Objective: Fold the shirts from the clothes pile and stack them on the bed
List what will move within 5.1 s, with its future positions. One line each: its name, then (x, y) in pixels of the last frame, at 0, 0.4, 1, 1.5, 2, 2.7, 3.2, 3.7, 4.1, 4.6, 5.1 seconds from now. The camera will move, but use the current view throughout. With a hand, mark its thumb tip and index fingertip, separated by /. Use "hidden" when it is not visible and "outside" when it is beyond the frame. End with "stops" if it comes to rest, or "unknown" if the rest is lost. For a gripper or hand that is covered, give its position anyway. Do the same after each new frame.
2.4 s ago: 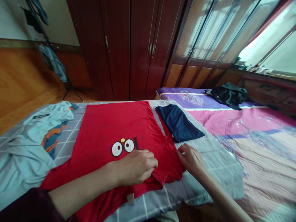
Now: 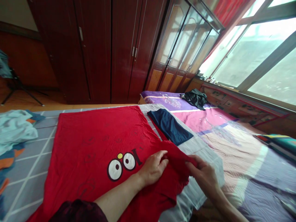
red T-shirt with cartoon eyes: (107, 157) (105, 157) (105, 157) (106, 156) (109, 149) (122, 149) (127, 157) (123, 158) (124, 157) (127, 154) (124, 152)
left hand: (168, 160)/(169, 152) (158, 154)/(152, 140) (155, 150)/(152, 138) (154, 150)/(153, 143) (149, 152)/(152, 143) (147, 164)/(145, 149) (131, 179)/(129, 163) outside outside (75, 189)/(80, 176) (73, 184)/(68, 188)
right hand: (185, 161)/(182, 161) (164, 185)/(158, 177) (164, 175)/(163, 179) (164, 151)/(160, 142) (171, 200)/(167, 187) (148, 140)/(144, 138) (148, 168)/(141, 151) outside outside (101, 179)/(96, 167) (110, 180)/(97, 171)

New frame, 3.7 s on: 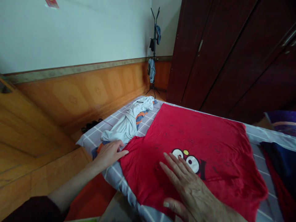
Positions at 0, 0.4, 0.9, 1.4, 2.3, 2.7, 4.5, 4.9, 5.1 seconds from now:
left hand: (126, 150)/(123, 149) (126, 147)/(124, 148) (158, 141)/(161, 138) (156, 140)/(154, 140) (162, 142)/(169, 135) (166, 147)/(171, 137) (190, 134)/(197, 125) (142, 169)/(163, 167) (130, 176)/(154, 182)
right hand: (167, 203)/(161, 167) (144, 209)/(139, 175) (169, 150)/(169, 143) (173, 159)/(168, 147) (162, 164)/(160, 152) (158, 173)/(161, 150) unknown

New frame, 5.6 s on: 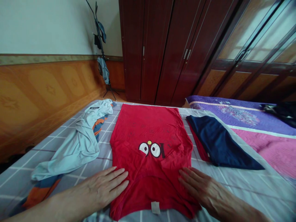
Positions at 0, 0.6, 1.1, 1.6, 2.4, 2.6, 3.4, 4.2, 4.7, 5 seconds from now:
red T-shirt with cartoon eyes: (151, 148) (151, 149) (151, 166) (152, 152) (151, 138) (152, 138) (151, 140) stops
left hand: (109, 186)/(131, 184) (115, 180)/(132, 178) unknown
right hand: (193, 187)/(176, 181) (185, 180)/(179, 180) outside/(202, 218) (189, 156)/(195, 164) unknown

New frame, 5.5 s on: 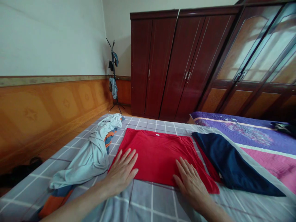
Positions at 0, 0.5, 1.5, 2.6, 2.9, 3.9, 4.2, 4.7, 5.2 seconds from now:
left hand: (136, 169)/(139, 155) (128, 161)/(126, 147) (151, 142)/(148, 133) (140, 134)/(139, 132) (140, 134)/(138, 132) (141, 132)/(141, 131) (142, 130)/(141, 131) (141, 130)/(143, 128) (149, 139)/(147, 131)
right hand: (174, 176)/(175, 162) (180, 170)/(184, 157) (162, 142)/(166, 135) (182, 135)/(180, 137) (179, 136)/(181, 142) (175, 138)/(175, 139) stops

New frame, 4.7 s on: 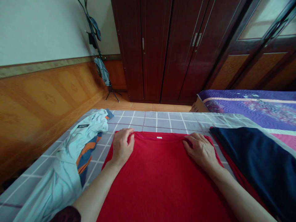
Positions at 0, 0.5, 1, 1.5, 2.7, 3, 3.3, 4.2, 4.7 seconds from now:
red T-shirt with cartoon eyes: (162, 179) (160, 179) (160, 179) (160, 179) (160, 179) (159, 177) (155, 178) (134, 168) (132, 169)
left hand: (133, 135)/(136, 132) (146, 148)/(143, 134) (135, 145)/(133, 131) (110, 159)/(107, 145) (105, 157)/(105, 147) (102, 156)/(104, 146) (100, 156)/(103, 146) (106, 170)/(109, 159) (92, 203)/(102, 172)
right hand: (184, 141)/(184, 140) (185, 140)/(184, 140) (186, 139)/(185, 140) (186, 140)/(187, 142) (226, 193)/(231, 188) (222, 211)/(221, 205) (200, 180)/(192, 166) outside outside

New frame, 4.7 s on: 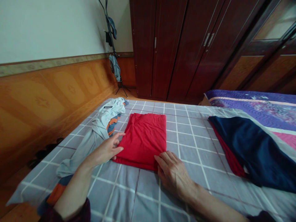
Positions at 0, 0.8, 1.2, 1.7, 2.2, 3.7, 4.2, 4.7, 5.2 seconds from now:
red T-shirt with cartoon eyes: (144, 141) (170, 154) (171, 152) (171, 153) (170, 153) (172, 155) (167, 154) (165, 156) (164, 153)
right hand: (161, 166)/(155, 165) (216, 166)/(207, 170) (170, 199)/(175, 197) (167, 189)/(170, 195) (166, 190)/(172, 197) (158, 196)/(170, 197) (160, 186)/(167, 191) unknown

